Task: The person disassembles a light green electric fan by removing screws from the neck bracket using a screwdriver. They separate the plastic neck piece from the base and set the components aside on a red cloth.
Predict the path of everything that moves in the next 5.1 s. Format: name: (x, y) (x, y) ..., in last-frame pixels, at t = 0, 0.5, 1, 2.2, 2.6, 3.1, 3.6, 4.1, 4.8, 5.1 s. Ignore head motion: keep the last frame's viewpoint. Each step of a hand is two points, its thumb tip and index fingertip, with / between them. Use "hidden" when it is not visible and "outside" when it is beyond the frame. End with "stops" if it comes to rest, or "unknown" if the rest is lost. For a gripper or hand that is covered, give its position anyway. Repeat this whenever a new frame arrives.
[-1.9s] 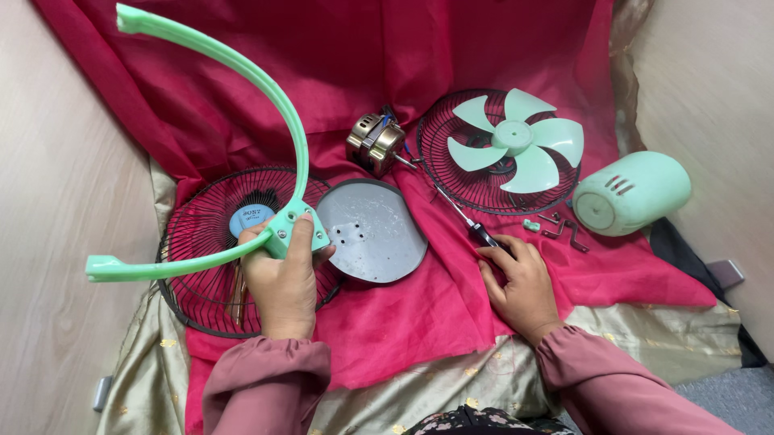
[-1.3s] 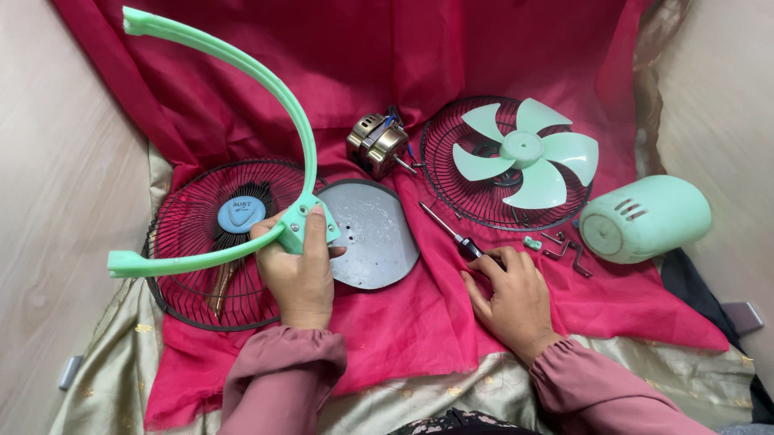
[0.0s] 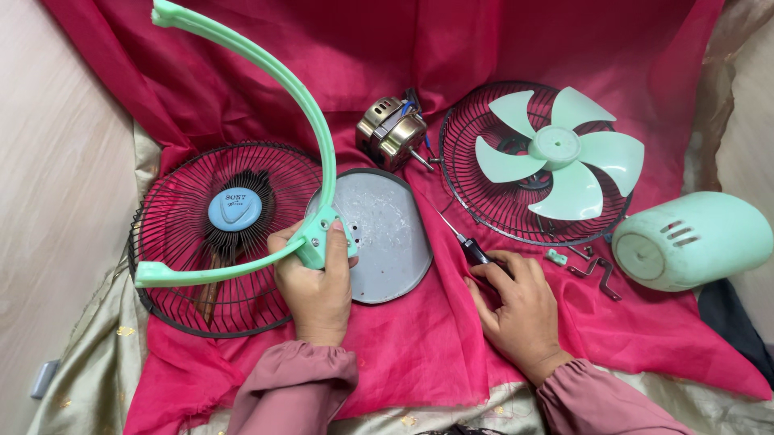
light green curved neck bracket: (319, 234) (317, 233) (322, 233) (328, 227) (329, 229) (329, 232) (336, 235) (334, 227) (329, 205) (331, 203)
left hand: (337, 226)/(314, 225) (337, 225)/(311, 226) (345, 227)/(315, 225) (354, 222)/(321, 219) (355, 224)/(323, 220) (355, 228)/(319, 224) (363, 230)/(325, 225) (356, 221)/(326, 216) (346, 199)/(335, 188) (350, 199)/(334, 185)
right hand: (468, 283)/(476, 270) (476, 284)/(477, 270) (488, 311)/(497, 266) (444, 279)/(445, 265) (438, 292)/(439, 274) (445, 299)/(448, 279) (472, 239)/(473, 226) (477, 258)/(489, 225) (488, 275)/(510, 243) (489, 279)/(509, 253)

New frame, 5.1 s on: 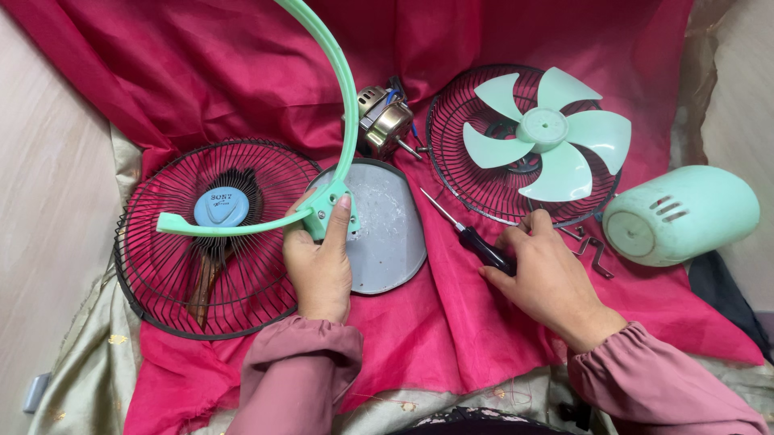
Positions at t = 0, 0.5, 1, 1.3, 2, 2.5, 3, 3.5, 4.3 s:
light green curved neck bracket: (325, 207) (328, 203) (342, 209) (342, 202) (337, 205) (338, 199) (321, 187) (330, 207) (332, 210)
black-handled screwdriver: (473, 239) (474, 208) (453, 233) (464, 226) (434, 251) (452, 237) (509, 204) (451, 266) (425, 265)
left hand: (344, 202)/(327, 188) (348, 201)/(325, 186) (365, 209)/(332, 198) (367, 203)/(335, 189) (356, 201)/(336, 190) (363, 201)/(327, 190) (357, 196)/(294, 164) (358, 220)/(309, 183) (363, 223)/(312, 183)
right hand: (487, 273)/(505, 245) (494, 227)/(500, 221) (469, 258)/(477, 236) (489, 249)/(483, 224) (452, 267)/(451, 243) (475, 268)/(478, 240) (535, 246)/(528, 222) (476, 283)/(467, 233) (459, 277)/(446, 233)

